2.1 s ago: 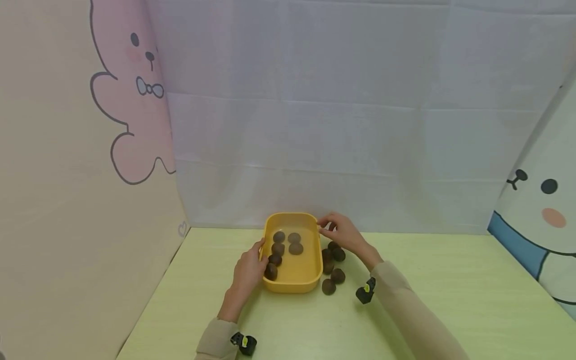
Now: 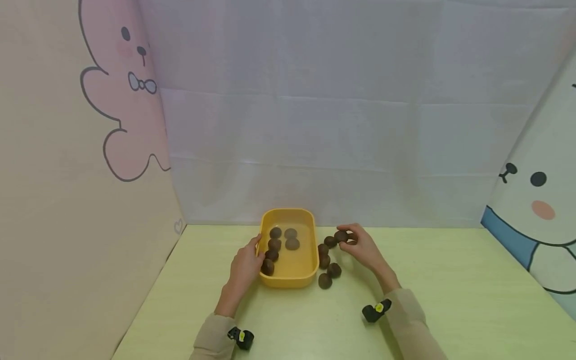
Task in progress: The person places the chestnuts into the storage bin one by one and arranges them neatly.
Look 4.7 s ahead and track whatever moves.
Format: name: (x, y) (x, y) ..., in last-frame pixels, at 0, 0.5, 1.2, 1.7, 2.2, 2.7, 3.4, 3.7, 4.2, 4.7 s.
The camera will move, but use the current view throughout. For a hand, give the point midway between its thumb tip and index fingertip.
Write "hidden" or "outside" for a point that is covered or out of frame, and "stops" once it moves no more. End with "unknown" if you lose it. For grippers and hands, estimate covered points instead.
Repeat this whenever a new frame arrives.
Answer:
brown chestnut: (341, 236) (333, 233) (304, 235) (294, 239) (289, 246) (288, 253) stops
right hand: (338, 237) (328, 233) (299, 239) (288, 243) (286, 254) (286, 257) (308, 229) (317, 227) (326, 234) (328, 242)

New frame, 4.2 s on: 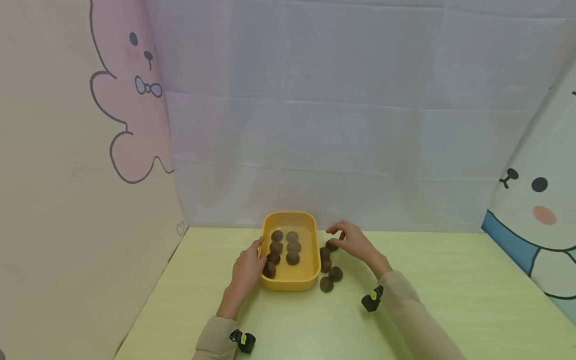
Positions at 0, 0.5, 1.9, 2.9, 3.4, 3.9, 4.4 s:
brown chestnut: (332, 245) (332, 244) (323, 232) (292, 256) (289, 264) (289, 269) (289, 269)
right hand: (328, 237) (330, 244) (319, 232) (286, 260) (283, 269) (287, 256) (311, 237)

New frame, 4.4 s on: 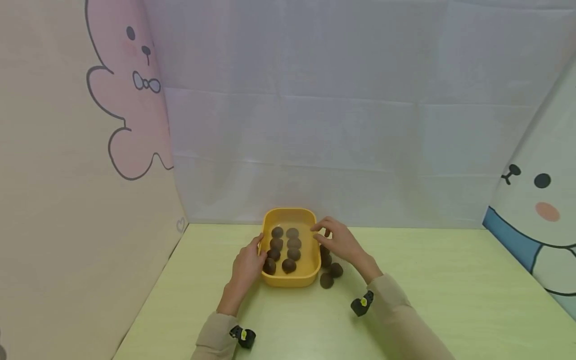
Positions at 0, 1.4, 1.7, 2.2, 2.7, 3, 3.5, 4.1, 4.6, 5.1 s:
brown chestnut: (325, 250) (326, 249) (327, 240) (322, 225) (307, 223) (305, 227) (305, 230) stops
right hand: (311, 234) (325, 248) (326, 241) (320, 226) (304, 225) (302, 227) (300, 230) (320, 232) (319, 259) (323, 253)

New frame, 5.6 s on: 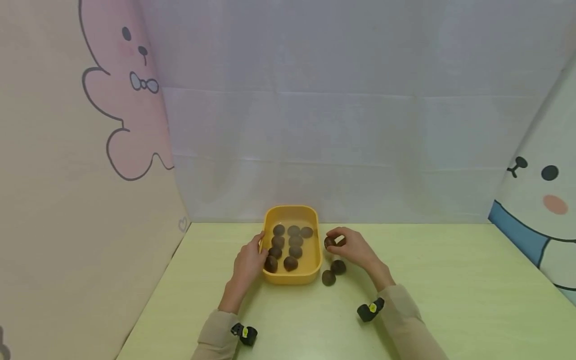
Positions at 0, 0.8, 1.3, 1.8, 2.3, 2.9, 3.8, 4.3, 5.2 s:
brown chestnut: (330, 242) (319, 228) (310, 230) (309, 231) (308, 237) stops
brown chestnut: (338, 267) (338, 267) (338, 267) (338, 267) (338, 267) (338, 267) (341, 256) (318, 234) (304, 246)
right hand: (326, 242) (316, 226) (306, 235) (308, 237) (309, 226) (332, 260) (335, 259) (313, 237) (302, 250)

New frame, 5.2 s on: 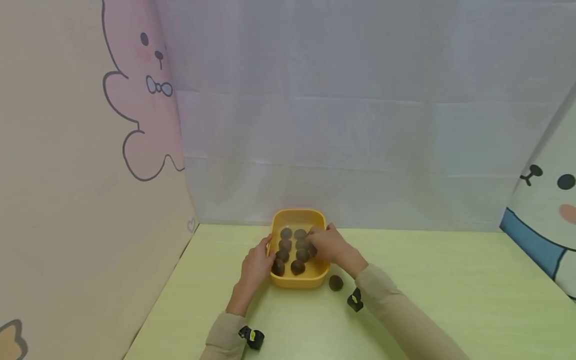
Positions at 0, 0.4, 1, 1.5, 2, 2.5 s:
brown chestnut: (336, 283) (336, 283) (336, 283) (336, 282) (339, 275) (329, 254)
right hand: (309, 253) (307, 249) (331, 250) (333, 282) (335, 277) (326, 256)

